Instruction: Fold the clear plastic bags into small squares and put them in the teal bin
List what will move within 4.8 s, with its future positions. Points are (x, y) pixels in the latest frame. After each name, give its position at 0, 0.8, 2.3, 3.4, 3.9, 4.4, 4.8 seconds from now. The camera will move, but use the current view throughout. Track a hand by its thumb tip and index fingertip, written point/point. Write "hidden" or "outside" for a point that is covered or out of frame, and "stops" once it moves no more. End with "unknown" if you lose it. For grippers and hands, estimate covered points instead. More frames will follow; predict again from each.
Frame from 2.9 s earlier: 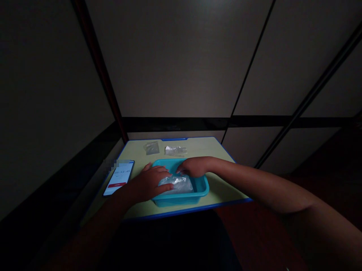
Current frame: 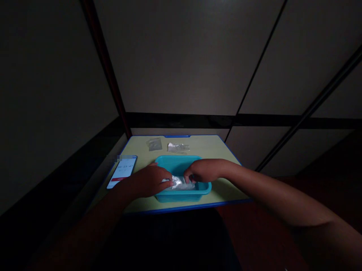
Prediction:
teal plastic bin: (182, 178) (182, 178) (216, 147) (210, 141) stops
clear plastic bag: (178, 147) (178, 147) (178, 147) (175, 145) (173, 152) (180, 157) (177, 161)
left hand: (172, 183)/(173, 184) (162, 157)/(161, 161) (203, 141)/(202, 147) (165, 141)/(168, 141) (162, 141)/(167, 139) (177, 151)/(182, 146) (177, 150)/(178, 150)
right hand: (196, 181)/(188, 186) (201, 158)/(202, 152) (230, 140)/(228, 137) (188, 141)/(187, 136) (177, 155)/(178, 151) (180, 152)/(180, 151) (185, 151)/(184, 152)

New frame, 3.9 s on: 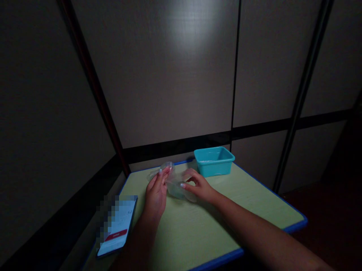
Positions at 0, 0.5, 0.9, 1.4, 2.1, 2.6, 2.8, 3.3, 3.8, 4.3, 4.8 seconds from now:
clear plastic bag: (177, 183) (186, 187) (184, 193) (182, 189) (187, 195) (186, 203) (186, 203) (185, 200) (186, 196) (178, 190) (182, 203)
left hand: (162, 172)/(168, 169) (181, 181)/(186, 173) (180, 179)/(182, 179) (179, 180)/(174, 184) (181, 182)/(179, 181) (182, 183)/(182, 182) (181, 185)/(179, 182) (181, 183)/(179, 182) (176, 181)/(174, 181) (162, 176)/(157, 178) (175, 181)/(174, 175)
right hand: (182, 186)/(183, 180) (185, 182)/(185, 179) (191, 178)/(190, 180) (200, 164)/(189, 174) (191, 171)/(194, 173) (186, 182)/(190, 181) (189, 177)/(194, 177) (196, 171)/(199, 171) (196, 168)/(197, 168) (195, 166)/(194, 169) (194, 180)/(195, 178)

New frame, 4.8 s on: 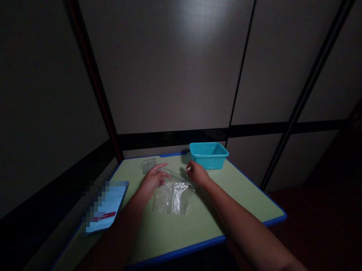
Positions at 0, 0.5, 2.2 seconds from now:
clear plastic bag: (173, 193) (167, 165) (172, 178)
left hand: (167, 170)/(167, 164) (150, 161)/(151, 156) (173, 168)/(189, 178)
right hand: (187, 172)/(187, 169) (183, 169)/(186, 165) (181, 195)/(173, 187)

